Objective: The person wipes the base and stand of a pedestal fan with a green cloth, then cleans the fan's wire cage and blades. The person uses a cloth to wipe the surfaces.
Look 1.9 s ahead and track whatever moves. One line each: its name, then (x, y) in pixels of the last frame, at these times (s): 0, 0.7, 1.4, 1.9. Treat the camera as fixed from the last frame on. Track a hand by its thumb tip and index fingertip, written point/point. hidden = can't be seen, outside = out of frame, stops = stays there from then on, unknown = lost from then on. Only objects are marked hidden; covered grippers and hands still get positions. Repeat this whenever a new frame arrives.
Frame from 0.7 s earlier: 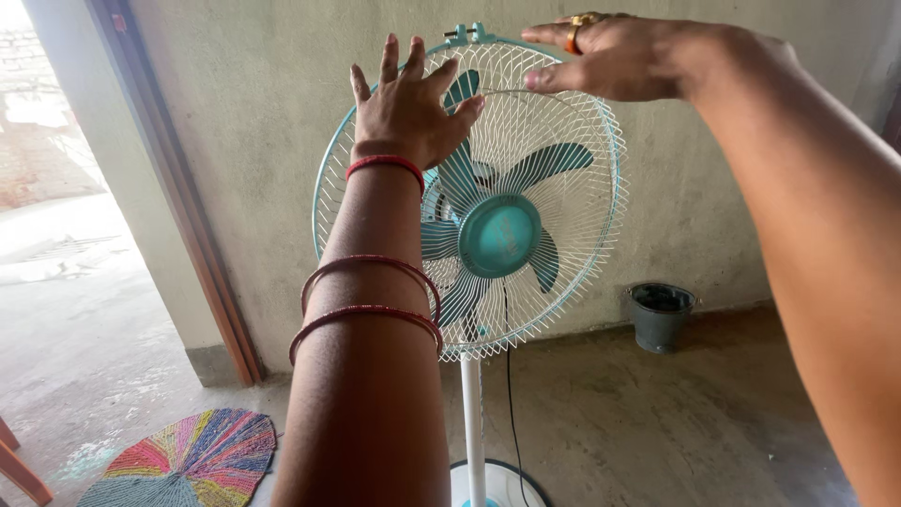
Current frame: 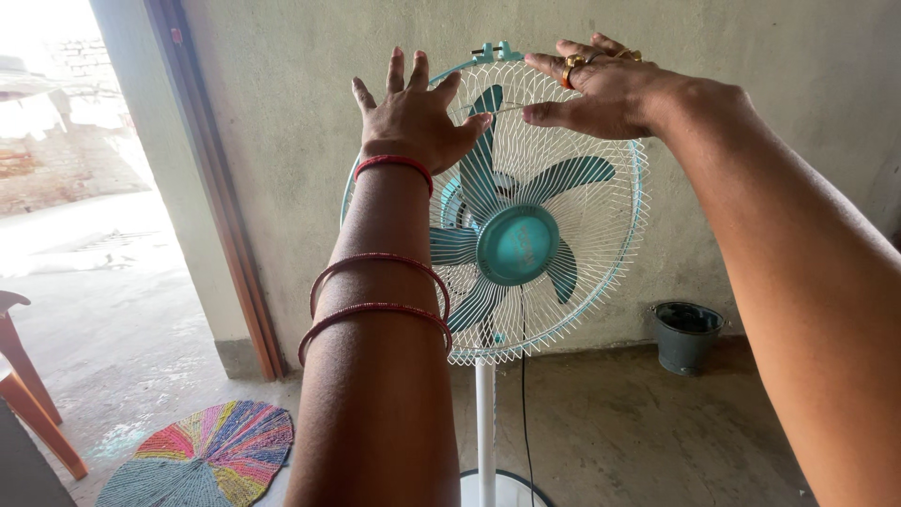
left hand: (486, 121)/(453, 73) (486, 126)/(456, 79) (489, 146)/(454, 97) (494, 169)/(465, 117)
right hand: (532, 120)/(540, 55) (520, 118)/(531, 61) (527, 129)/(529, 64) (523, 147)/(531, 93)

